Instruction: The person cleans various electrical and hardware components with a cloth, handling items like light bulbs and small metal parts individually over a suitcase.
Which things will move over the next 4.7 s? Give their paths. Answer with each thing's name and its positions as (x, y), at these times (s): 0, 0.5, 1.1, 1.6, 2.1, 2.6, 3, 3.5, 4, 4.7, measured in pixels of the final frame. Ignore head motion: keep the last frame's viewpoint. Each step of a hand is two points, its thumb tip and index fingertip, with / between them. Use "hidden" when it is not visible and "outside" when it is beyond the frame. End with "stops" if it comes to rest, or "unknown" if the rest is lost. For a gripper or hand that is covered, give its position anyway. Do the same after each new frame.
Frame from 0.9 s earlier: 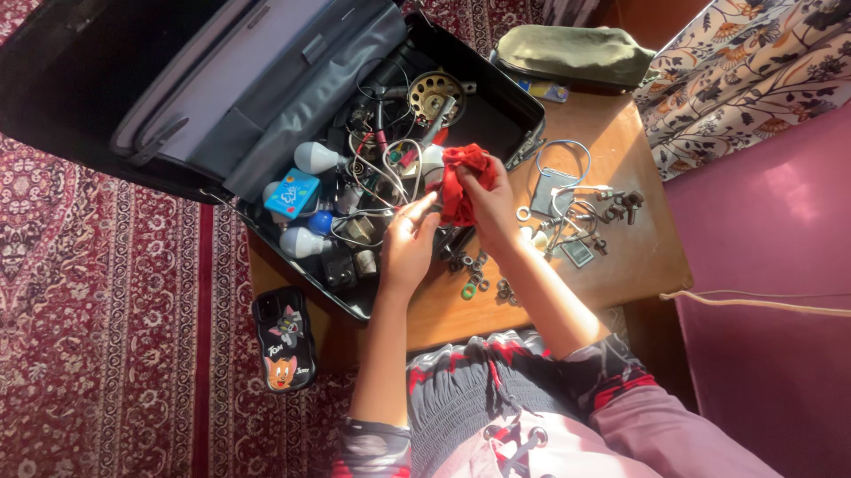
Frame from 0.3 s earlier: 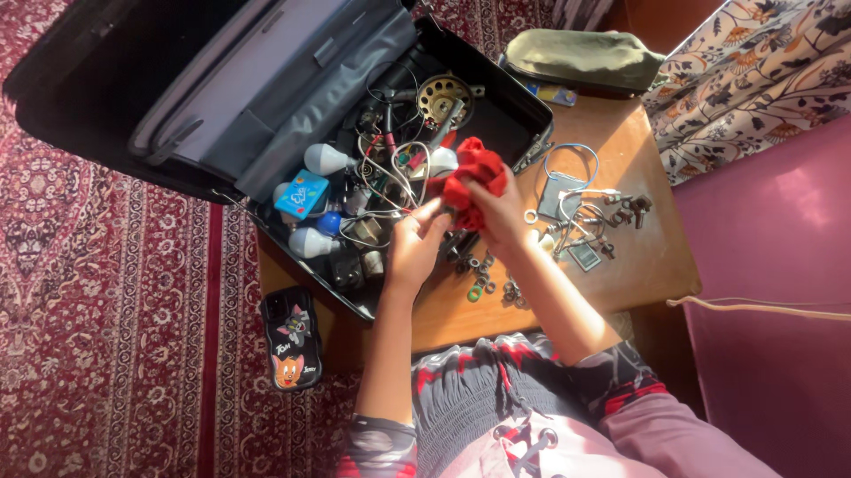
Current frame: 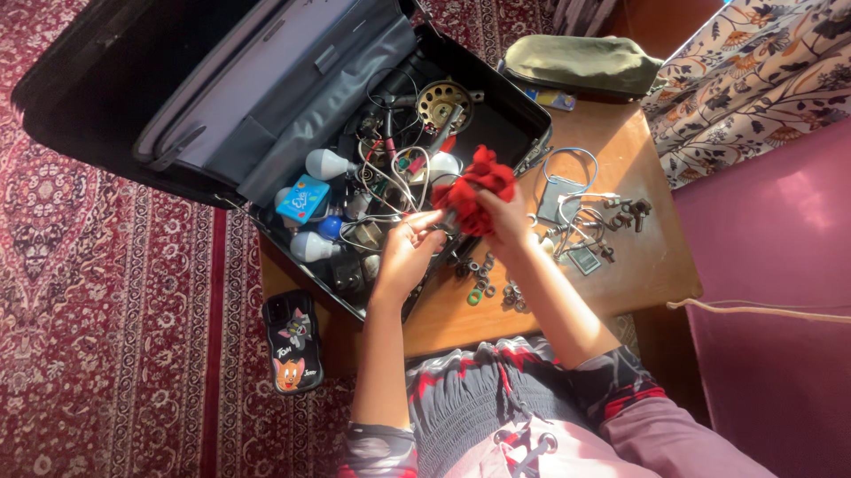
red cloth: (477, 190) (506, 196) (597, 204) (615, 224) (606, 220) (529, 228) (502, 200) (472, 181) (483, 166) (454, 200)
gray syringe-like tube: (445, 215) (454, 147) (481, 165) stops
short black cable: hidden hidden hidden (536, 232) (534, 170) (492, 184) (451, 152) (441, 180) (449, 183) (436, 212)
left hand: (440, 234)/(442, 211) (470, 204)/(463, 168) (542, 233)/(541, 221) (537, 244)/(528, 241) (536, 213)/(535, 215) (491, 204)/(497, 202) (433, 205)/(434, 205) (436, 217)/(441, 201) stops
right hand: (474, 189)/(480, 168) (505, 195)/(507, 176) (604, 201)/(606, 180) (623, 217)/(624, 202) (615, 211)/(612, 194) (524, 211)/(513, 204) (513, 170)/(504, 170) (474, 162)/(468, 154) (488, 150)/(478, 142) (447, 190)/(440, 184)

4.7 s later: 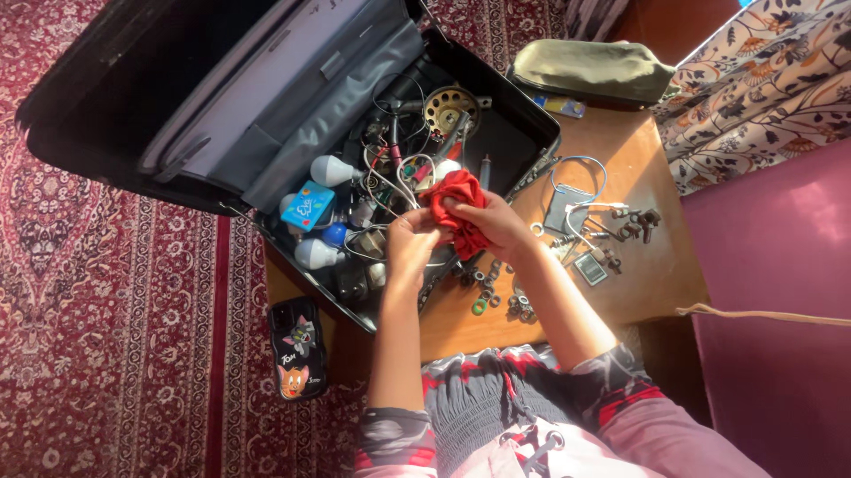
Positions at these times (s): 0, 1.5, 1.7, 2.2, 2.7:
red cloth: (459, 211) (465, 210) (477, 198) (469, 205) (460, 220)
short black cable: (440, 223) (442, 221) (452, 208) (440, 216) (436, 220)
right hand: (451, 202)/(444, 195) (463, 196)/(461, 185) (473, 188)/(473, 176) (470, 187)/(461, 184) (454, 205)/(447, 201)

